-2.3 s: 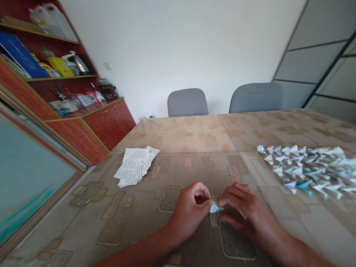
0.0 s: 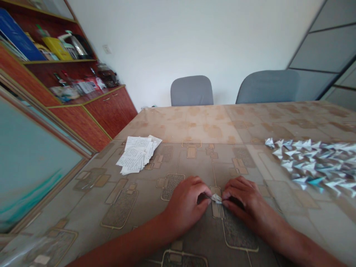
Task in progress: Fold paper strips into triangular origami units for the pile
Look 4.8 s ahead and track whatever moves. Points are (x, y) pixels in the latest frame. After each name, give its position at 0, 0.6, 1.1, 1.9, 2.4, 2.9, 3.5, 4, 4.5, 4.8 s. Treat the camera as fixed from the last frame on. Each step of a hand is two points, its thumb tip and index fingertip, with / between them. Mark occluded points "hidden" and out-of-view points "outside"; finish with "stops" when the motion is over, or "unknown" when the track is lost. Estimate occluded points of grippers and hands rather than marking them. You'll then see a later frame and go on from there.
small folded printed paper piece: (216, 199) (220, 198) (224, 199) (224, 195) (224, 196) (223, 200) (223, 199) (224, 196) (224, 195) (226, 190)
left hand: (208, 200)/(211, 201) (214, 199)/(214, 201) (217, 197)/(221, 200) (223, 196)/(220, 193) (221, 196)/(218, 191) (222, 202)/(218, 201) (224, 204)/(220, 200) (222, 198)/(218, 201) (219, 194)/(219, 197) (216, 188)/(223, 183)
right hand: (224, 199)/(226, 205) (227, 194)/(226, 200) (228, 195)/(225, 197) (229, 194)/(226, 189) (230, 193)/(226, 189) (226, 196)/(227, 199) (227, 200)/(227, 204) (230, 200)/(231, 206) (230, 197)/(230, 202) (230, 190)/(234, 198)

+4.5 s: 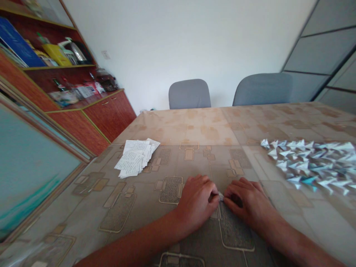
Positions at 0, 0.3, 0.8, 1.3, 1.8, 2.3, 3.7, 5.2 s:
small folded printed paper piece: (221, 197) (222, 191) (221, 188) (224, 186) (223, 188) (224, 189) (226, 194) (222, 187)
left hand: (217, 196)/(216, 198) (213, 189)/(220, 185) (224, 191)/(220, 195) (219, 184)/(218, 186) (223, 190)/(220, 187) (221, 191)/(221, 188) (227, 191)/(225, 199) (220, 186)/(215, 178)
right hand: (228, 198)/(228, 203) (227, 191)/(231, 199) (227, 191)/(230, 199) (233, 191)/(234, 195) (231, 193)/(233, 196) (231, 189)/(231, 199) (228, 192)/(234, 208) (226, 187)/(228, 199)

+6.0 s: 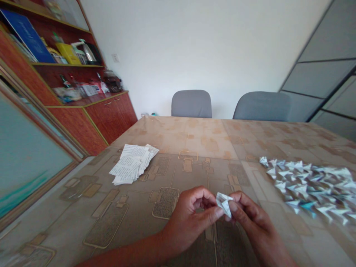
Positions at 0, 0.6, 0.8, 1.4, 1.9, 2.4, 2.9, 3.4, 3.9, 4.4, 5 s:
small folded printed paper piece: (224, 203) (223, 206) (221, 206) (220, 209) (218, 210) (221, 209) (217, 204) (221, 206) stops
left hand: (224, 211)/(218, 211) (218, 211)/(222, 208) (218, 208)/(220, 201) (221, 203)/(215, 206) (217, 202)/(215, 195) (223, 210)/(215, 210) (215, 200)/(207, 199) (218, 205)/(216, 209) (214, 201)/(212, 207) (217, 204)/(211, 211) (221, 212)/(215, 198)
right hand: (229, 203)/(229, 216) (223, 209)/(224, 215) (225, 207)/(225, 216) (222, 213)/(223, 207) (228, 211)/(226, 209) (226, 208)/(226, 200) (219, 210)/(220, 216) (230, 209)/(227, 215) (225, 209)/(223, 217) (223, 207)/(220, 216) (225, 204)/(227, 212)

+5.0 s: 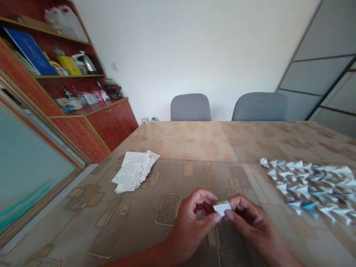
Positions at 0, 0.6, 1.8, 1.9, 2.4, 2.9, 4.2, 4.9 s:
small folded printed paper piece: (222, 208) (220, 206) (220, 211) (221, 212) (224, 213) (221, 216) (220, 206) (222, 207)
left hand: (222, 216)/(216, 202) (221, 209)/(207, 205) (218, 207)/(219, 199) (218, 205)/(218, 202) (219, 204)/(219, 208) (221, 207)/(219, 209) (223, 219)/(221, 208) (223, 207)/(220, 207)
right hand: (227, 208)/(229, 215) (231, 219)/(232, 219) (233, 215)/(227, 219) (233, 215)/(229, 223) (230, 207)/(229, 220) (224, 214)/(226, 222) (227, 208)/(235, 215) (228, 208)/(230, 214)

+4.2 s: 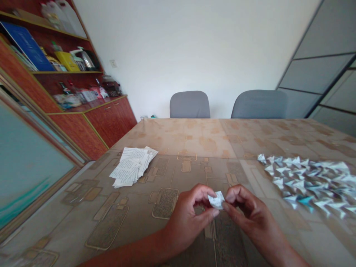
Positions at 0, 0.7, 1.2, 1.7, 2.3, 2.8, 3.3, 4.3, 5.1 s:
left hand: (219, 212)/(217, 202) (219, 200)/(216, 201) (219, 202)/(220, 198) (220, 208)/(219, 198) (218, 202)/(212, 201) (218, 210)/(215, 200) (218, 210)/(216, 210) (215, 205)/(204, 200) (220, 207)/(213, 196)
right hand: (224, 202)/(230, 209) (224, 201)/(226, 208) (227, 200)/(227, 207) (226, 199)/(226, 206) (223, 206)/(223, 206) (224, 203)/(226, 207) (224, 203)/(226, 208) (220, 204)/(220, 210) (217, 207)/(224, 222)

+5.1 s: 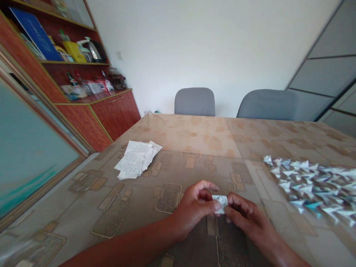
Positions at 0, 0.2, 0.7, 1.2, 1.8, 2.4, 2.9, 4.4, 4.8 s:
small folded printed paper piece: (220, 203) (221, 204) (222, 207) (221, 204) (222, 201) (223, 204) (222, 204) (223, 214) (222, 214)
left hand: (225, 206)/(218, 194) (225, 205)/(217, 210) (225, 206)/(219, 209) (222, 204)/(218, 205) (224, 207)/(218, 207) (224, 211)/(216, 216) (219, 205)/(218, 209) (218, 226)/(219, 227) (217, 226)/(220, 227)
right hand: (222, 205)/(228, 220) (222, 206)/(229, 222) (221, 208)/(229, 224) (223, 206)/(228, 218) (226, 204)/(227, 214) (225, 207)/(227, 214) (230, 203)/(233, 210) (229, 215)/(229, 221) (228, 215)/(230, 219)

